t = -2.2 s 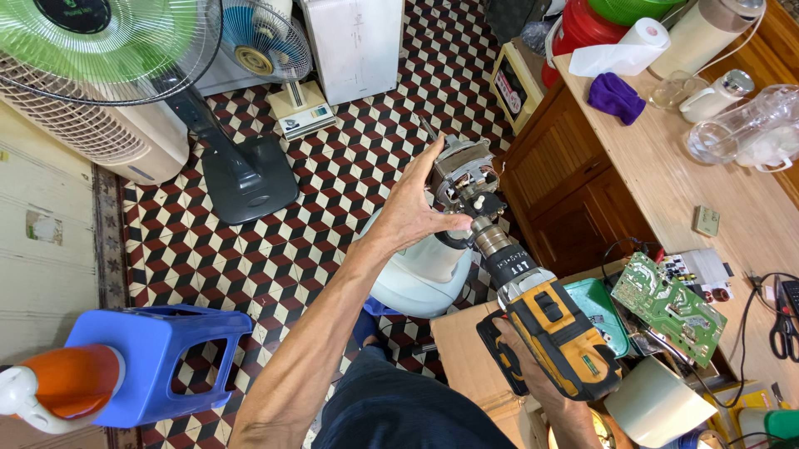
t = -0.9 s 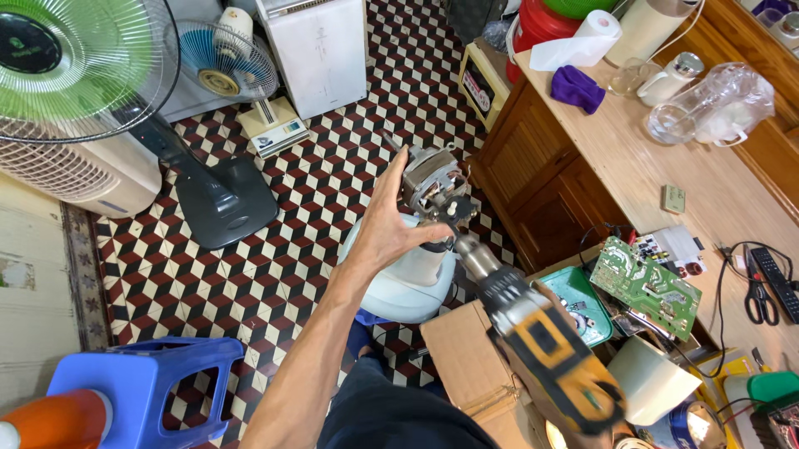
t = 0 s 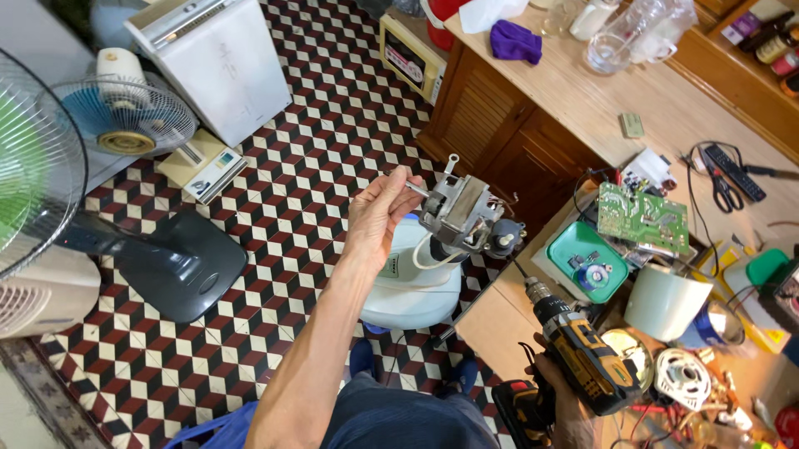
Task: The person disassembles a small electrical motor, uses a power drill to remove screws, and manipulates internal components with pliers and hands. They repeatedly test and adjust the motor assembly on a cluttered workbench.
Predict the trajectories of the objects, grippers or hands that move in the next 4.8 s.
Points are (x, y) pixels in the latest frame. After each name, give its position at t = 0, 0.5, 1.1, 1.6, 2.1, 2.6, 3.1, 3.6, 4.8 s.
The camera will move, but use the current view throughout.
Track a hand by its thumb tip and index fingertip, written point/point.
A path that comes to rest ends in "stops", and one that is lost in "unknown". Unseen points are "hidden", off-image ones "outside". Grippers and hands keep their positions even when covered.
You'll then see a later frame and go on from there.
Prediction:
yellow and black cordless drill: (576, 353) (572, 404) (596, 425) (626, 375) (654, 330) (628, 320) (613, 317) (606, 321) (549, 283)
pale blue fan with exposed motor: (454, 222) (448, 215) (452, 214) (452, 214) (452, 214) (452, 214) (452, 214) (452, 214) (446, 199)
small dark screw: (537, 291) (537, 291) (537, 291) (516, 282) (531, 258) (552, 256) (564, 269) (570, 260) hidden
left hand: (399, 173)/(407, 178) (363, 179)/(384, 180) (513, 290)/(505, 282) (513, 281)/(506, 278) (505, 261)/(505, 255) (509, 243)/(511, 246) (525, 255)/(515, 257) (537, 250)/(533, 243) (456, 232)/(406, 151)
right hand: (544, 377)/(555, 354) (542, 401)/(548, 387) (568, 424)/(583, 412) (595, 379)/(591, 364) (629, 345)/(609, 320) (624, 341)/(592, 321) (613, 333)/(583, 322) (606, 336)/(577, 314) (538, 303)/(520, 288)

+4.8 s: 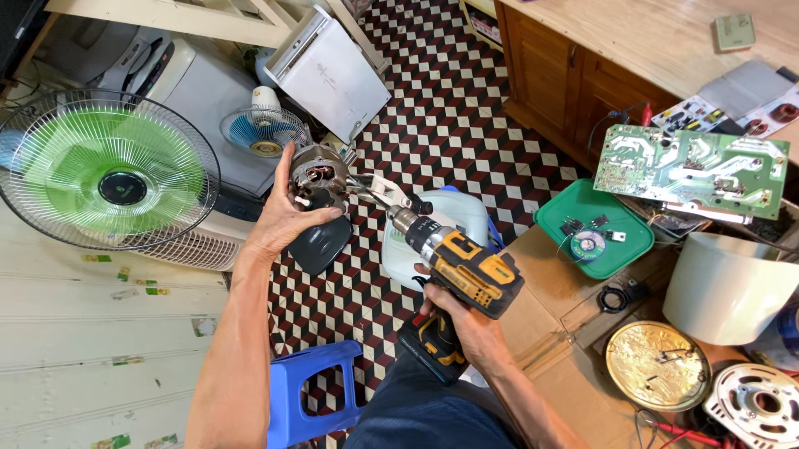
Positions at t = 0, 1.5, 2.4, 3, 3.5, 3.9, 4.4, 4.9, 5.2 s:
yellow and black cordless drill: (457, 268) (442, 266) (410, 261) (408, 255) (415, 255) (412, 252) (411, 251) (412, 252) (407, 254)
left hand: (338, 216)/(292, 141) (341, 201)/(290, 138) (350, 201)/(291, 139) stops
right hand: (427, 290)/(423, 272) (413, 286)/(413, 279) (392, 283)/(401, 258) (392, 277)/(394, 262) (392, 275)/(397, 263) (393, 276)/(397, 259) (392, 273)/(406, 242) (392, 269)/(405, 230) (394, 276)/(410, 225)

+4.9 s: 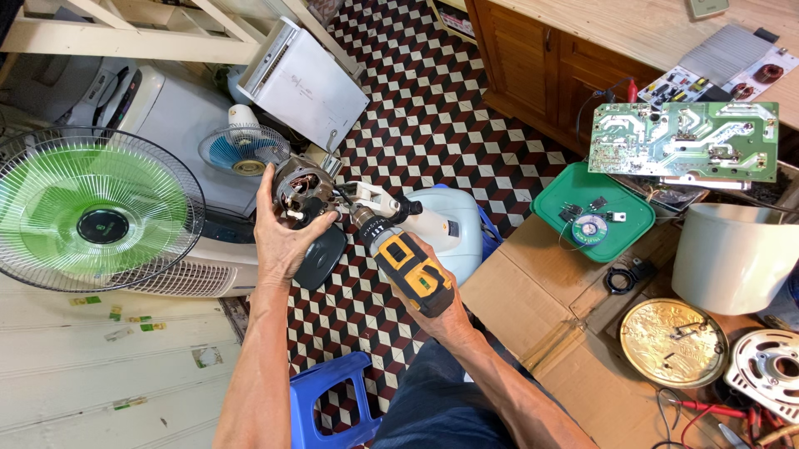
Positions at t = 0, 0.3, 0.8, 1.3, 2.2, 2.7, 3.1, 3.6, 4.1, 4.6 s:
yellow and black cordless drill: (404, 262) (399, 266) (406, 278) (455, 296) (529, 312) (530, 348) stops
pale blue fan with exposed motor: (308, 196) (309, 197) (313, 199) (306, 196) (296, 205) (293, 240) (296, 238) (301, 243) (322, 233) (316, 231)
left hand: (336, 218)/(271, 163) (337, 220)/(273, 165) (338, 224)/(275, 166) (337, 212)/(261, 173) (248, 233)/(203, 207) (229, 217)/(248, 198) (221, 222)/(246, 214) (220, 259)/(232, 248) (231, 245)/(248, 249) (232, 242)/(249, 240)
right hand: (386, 282)/(394, 241) (389, 289)/(399, 236) (400, 295)/(404, 239) (455, 323)/(457, 271) (500, 295)/(509, 283) (263, 269)/(273, 251) (279, 256)/(302, 254) (284, 229)/(313, 239) (283, 260)/(311, 242) (264, 245)/(282, 230)

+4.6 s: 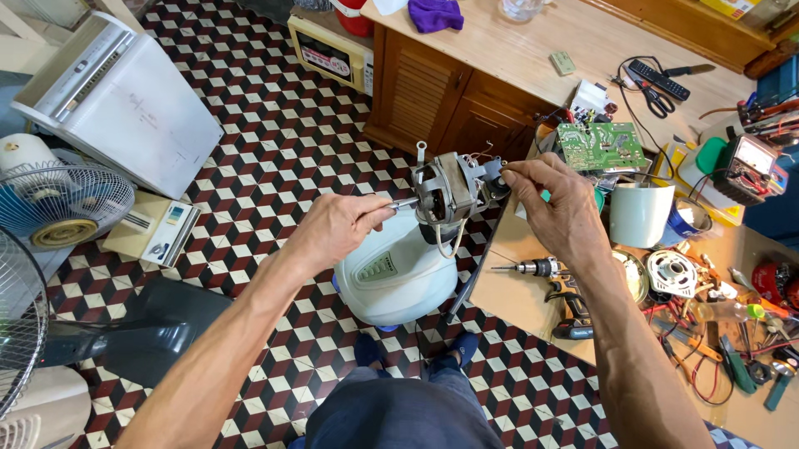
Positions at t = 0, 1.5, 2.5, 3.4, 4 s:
pale blue fan with exposed motor: (444, 197) (403, 192) (423, 215) stops
left hand: (386, 213)/(388, 214) (376, 184)/(379, 204) (567, 320)/(558, 302) (580, 321)/(559, 302) (570, 332)/(548, 313)
right hand: (509, 178)/(507, 168) (530, 320)/(532, 310) (692, 341)/(683, 342) (709, 309)/(703, 308) (700, 323)/(691, 321)

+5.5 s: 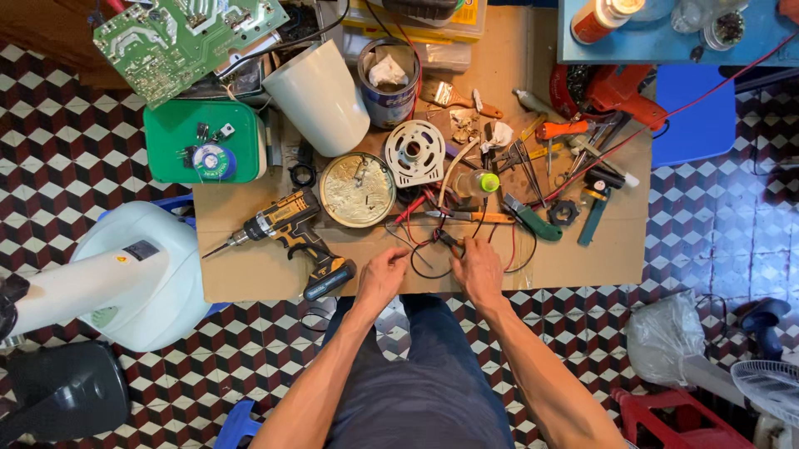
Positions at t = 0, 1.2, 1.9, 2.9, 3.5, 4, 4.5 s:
pale blue fan with exposed motor: (100, 281) (100, 281) (100, 281) outside outside (103, 245) (52, 260)
red-handled long-nose pliers: (409, 208) (425, 235) outside outside outside outside outside
orange-handled cutting pliers: (454, 246) hidden hidden hidden (504, 277) stops
left hand: (405, 257)/(405, 251) (442, 271)/(437, 280) outside outside outside (46, 358)/(61, 298) (55, 307)/(55, 269)
right hand: (455, 258)/(466, 249) (458, 239)/(437, 236) outside outside outside outside outside

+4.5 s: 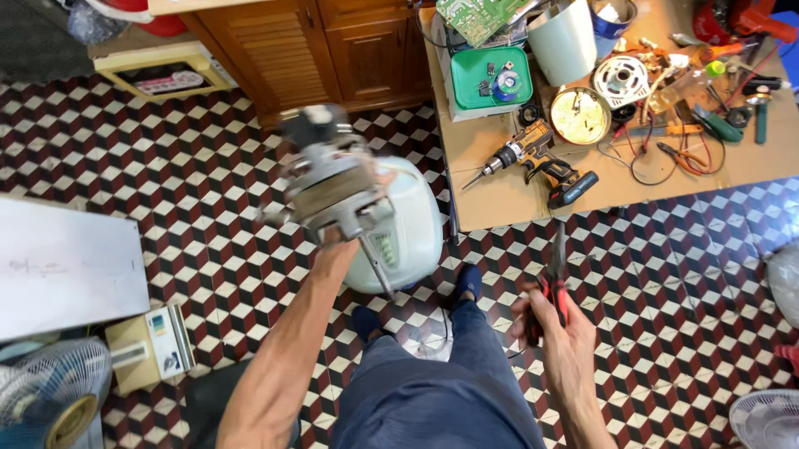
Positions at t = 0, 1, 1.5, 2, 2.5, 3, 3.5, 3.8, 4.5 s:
pale blue fan with exposed motor: (343, 200) (335, 212) (379, 179) (371, 186) (365, 188) (365, 183) (360, 175) (361, 184) (359, 190)
red-handled long-nose pliers: (553, 284) (536, 169) (493, 116) (477, 109) (474, 115) (454, 192) (474, 152) (500, 104) (449, 107)
left hand: (384, 207)/(370, 189) (343, 192)/(320, 205) (379, 268)/(355, 259) (415, 200)/(350, 136) (397, 208)/(344, 137) (401, 211)/(340, 138) (395, 202)/(339, 136) (394, 214)/(348, 139) (391, 226)/(344, 142)
right hand: (538, 291)/(522, 296) (534, 184)/(527, 195) (496, 131)/(489, 137) (492, 135)/(480, 136) (469, 154)/(464, 142) (446, 196)/(436, 205) (463, 172)/(455, 169) (470, 115)/(455, 120) (427, 136)/(433, 146)

